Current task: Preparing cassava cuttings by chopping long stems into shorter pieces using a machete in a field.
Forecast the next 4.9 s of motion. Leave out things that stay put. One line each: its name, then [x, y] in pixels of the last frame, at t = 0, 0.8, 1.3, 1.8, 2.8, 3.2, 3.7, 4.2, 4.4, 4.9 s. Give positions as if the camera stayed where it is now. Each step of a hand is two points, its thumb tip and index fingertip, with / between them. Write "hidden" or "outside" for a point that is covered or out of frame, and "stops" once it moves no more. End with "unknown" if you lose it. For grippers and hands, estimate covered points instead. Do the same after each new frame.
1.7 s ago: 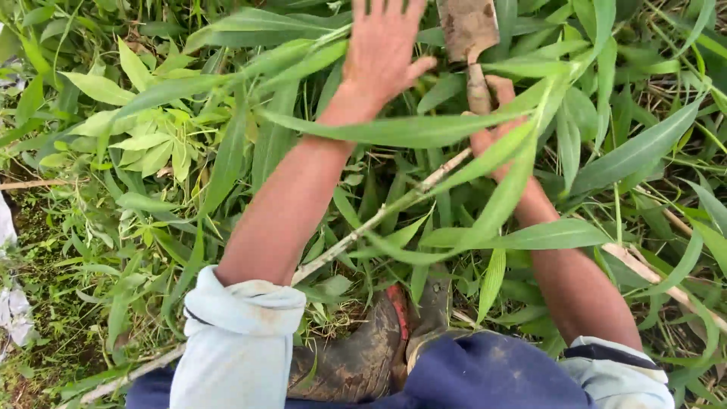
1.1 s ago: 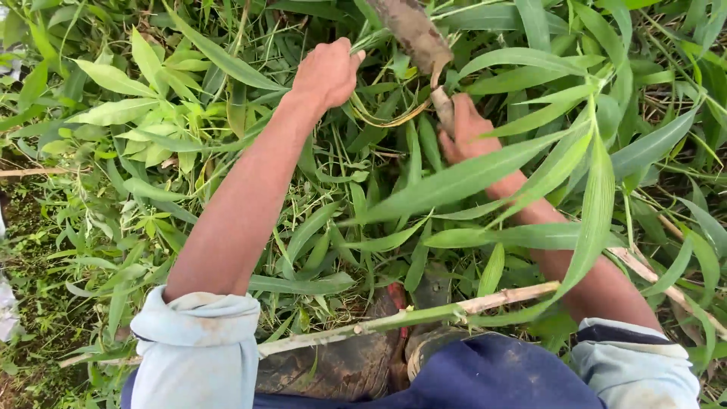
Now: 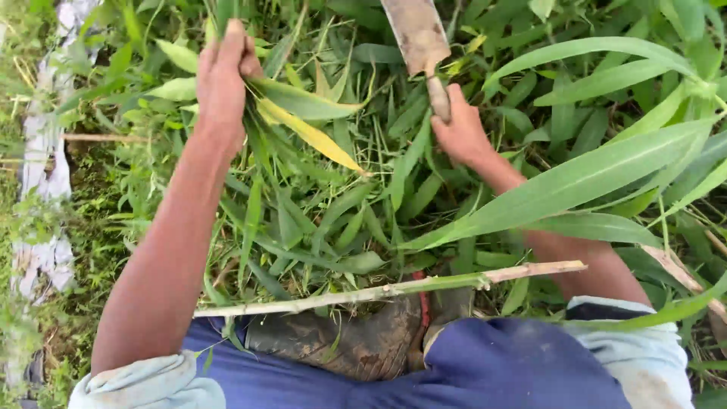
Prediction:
machete with wooden handle: [425, 51] [366, 101] stops
bunch of long grass leaves: [252, 77] [236, 103] [242, 109] [248, 111] [237, 112] [228, 118] [257, 115] [256, 114] [247, 115] [183, 131]
left hand: [241, 36]/[254, 57] [212, 78]/[218, 63] [237, 98]/[234, 87] [246, 103]/[239, 101] [246, 106]/[246, 102] [235, 107]/[236, 105] [260, 104]/[260, 96] [248, 104]/[261, 102] [232, 108]/[248, 109] [157, 120]/[172, 125]
right hand: [438, 127]/[443, 111] [244, 71]/[250, 79] [250, 60]/[253, 64] [223, 71]/[246, 54] [279, 86]/[271, 89] [329, 46]/[322, 51] [260, 79]/[262, 81] [242, 85]/[248, 85] [254, 77]/[259, 69] [189, 133]/[194, 96]

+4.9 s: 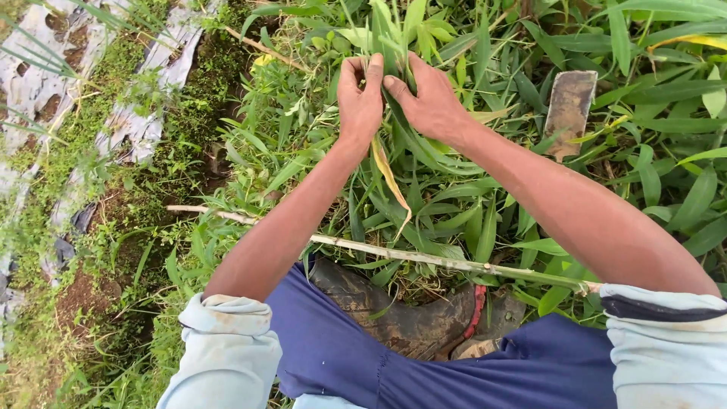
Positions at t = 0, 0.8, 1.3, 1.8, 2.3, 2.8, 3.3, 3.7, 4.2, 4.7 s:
bunch of long grass leaves: [392, 80] [426, 80] [446, 93] [464, 85] [466, 88] [471, 89] [514, 95] [488, 94] [485, 87] [510, 86]
left hand: [376, 61]/[377, 71] [385, 72]/[386, 79] [383, 51]/[386, 66] [352, 4]/[357, 15] outside/[344, 2] [424, 80]/[421, 86] [412, 84]/[409, 86] [409, 74]/[409, 80] [419, 95]/[417, 105] [415, 85]/[414, 86]
right hand: [393, 84]/[406, 56] [397, 85]/[404, 81] [401, 90]/[404, 90] [425, 72]/[425, 79] [425, 73]/[426, 77] [432, 76]/[434, 68] [473, 69]/[478, 76] [418, 94]/[417, 97] [440, 84]/[436, 76] [463, 79]/[463, 76]

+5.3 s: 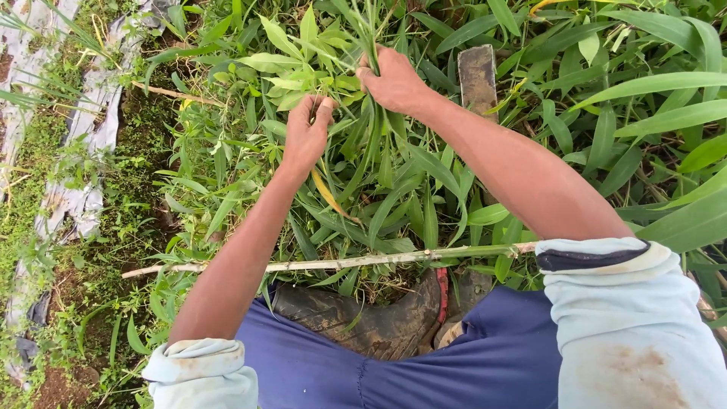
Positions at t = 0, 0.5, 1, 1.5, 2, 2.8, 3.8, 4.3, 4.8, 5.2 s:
machete with wooden handle: [478, 86] [478, 86] [478, 86] [478, 86] [487, 81] [498, 75] [431, 21] [375, 53] [352, 107] [355, 120]
long cassava stem: [338, 264] [338, 264] [322, 259] [319, 229] [259, 215] [249, 176] [109, 190] [140, 183] [166, 177] [178, 181]
bunch of long grass leaves: [375, 80] [541, 43] [467, 124] [467, 124] [467, 124] [467, 124] hidden hidden hidden hidden
left hand: [327, 102]/[334, 107] [259, 200]/[215, 173] [262, 262]/[239, 280] [213, 275]/[228, 273] [137, 287]/[155, 280] [66, 296]/[78, 279] outside unknown
right hand: [367, 73]/[365, 76] [554, 39]/[579, 1] [350, 237]/[379, 220] [348, 212]/[366, 196] [351, 158]/[369, 128] [497, 187]/[510, 185] [440, 50]/[462, 57] [412, 124]/[409, 131] [411, 158]/[422, 157] [411, 164]/[422, 158]

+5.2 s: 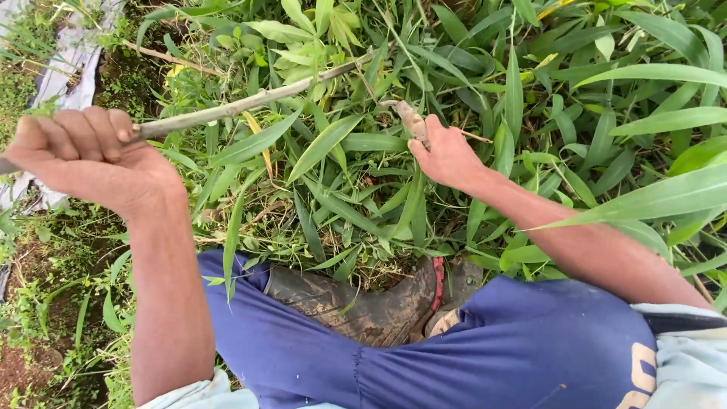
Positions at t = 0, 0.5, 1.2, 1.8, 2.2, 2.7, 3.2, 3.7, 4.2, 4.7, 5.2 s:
machete with wooden handle: [373, 93] [392, 47] [367, 88] [372, 100] [362, 95] [309, 83] [370, 95] [351, 96] [349, 101] [362, 72] [354, 102]
long cassava stem: [216, 114] [214, 83] [193, 129] [223, 120] [218, 133] [208, 149] [222, 106] [208, 107] [202, 91] [201, 75] [213, 97]
left hand: [28, 135]/[67, 163] outside/[38, 162] [35, 134]/[75, 164] [46, 177]/[83, 203] outside/[38, 262] outside/[44, 243] [74, 118]/[107, 140] [67, 117]/[96, 123] [22, 101]/[57, 119] outside/[34, 111] [8, 88]/[47, 125]
right hand: [419, 144]/[429, 140] [423, 119]/[431, 120] [411, 138]/[422, 140] [405, 142]/[418, 144] [404, 161]/[418, 157] [374, 150]/[393, 143] [394, 161]/[404, 165] [384, 160]/[393, 154] [384, 165]/[394, 164] [389, 148]/[399, 146] [381, 160]/[393, 162]

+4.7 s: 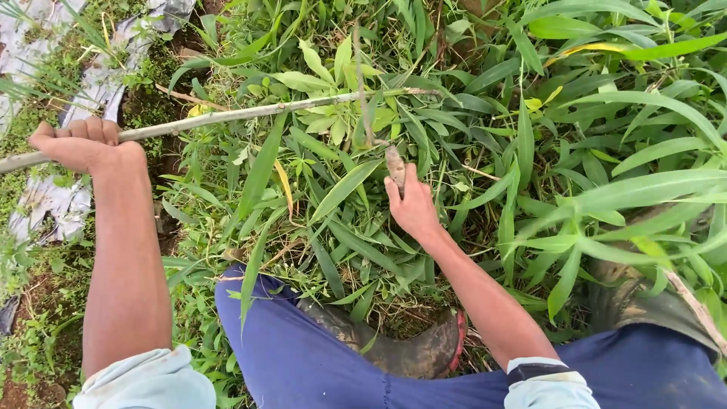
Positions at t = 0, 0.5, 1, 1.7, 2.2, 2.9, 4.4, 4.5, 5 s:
machete with wooden handle: [366, 114] [359, 140] [394, 111] [432, 113] [361, 115] [358, 144] [363, 137] [364, 127] [366, 119]
long cassava stem: [222, 117] [230, 137] [215, 108] [250, 119] [249, 124] [247, 147] [243, 124] [244, 119] [250, 109]
left hand: [47, 133]/[75, 151] [57, 133]/[86, 164] [67, 113]/[101, 141] [168, 104]/[184, 127] [186, 103]/[204, 127] [181, 142]/[193, 152] [143, 109]/[169, 119] [140, 103]/[165, 113] [142, 82]/[159, 108]
right hand: [391, 183]/[400, 181] [384, 193]/[396, 195] [398, 177]/[402, 181] [422, 175]/[422, 185] [388, 179]/[395, 183] [383, 194]/[392, 199] [383, 193]/[392, 195] [383, 193]/[390, 196] [389, 188]/[397, 186]

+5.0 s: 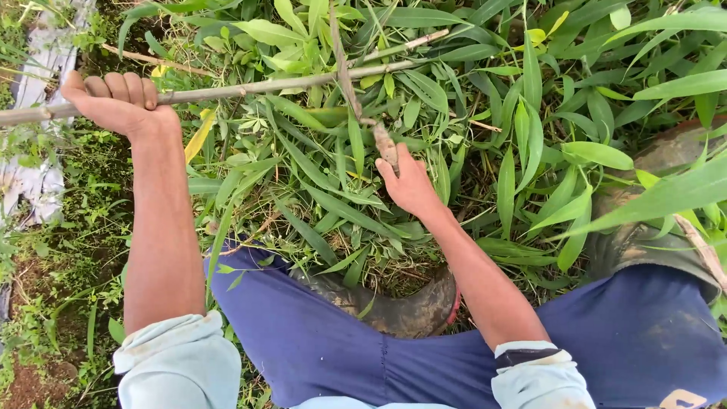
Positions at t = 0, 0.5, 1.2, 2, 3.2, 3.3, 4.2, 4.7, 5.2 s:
machete with wooden handle: [346, 86] [352, 101] [398, 85] [373, 95] [354, 100] [354, 100] [360, 89] [360, 91] [368, 78]
long cassava stem: [210, 93] [214, 93] [179, 104] [218, 101] [222, 92] [221, 98] [222, 92] [218, 97] [225, 88]
left hand: [70, 80]/[101, 109] [48, 74]/[90, 97] [75, 79]/[109, 110] [200, 77]/[220, 85] [121, 92]/[153, 106] [123, 96]/[154, 110] [117, 86]/[142, 98] [122, 81]/[149, 102] [114, 76]/[136, 92]
right hand: [383, 164]/[392, 159] [382, 171]/[392, 177] [389, 169]/[386, 169] [399, 167]/[404, 170] [388, 167]/[398, 164] [389, 166]/[398, 162] [387, 162]/[391, 163] [389, 161]/[397, 161] [394, 156]/[401, 154]

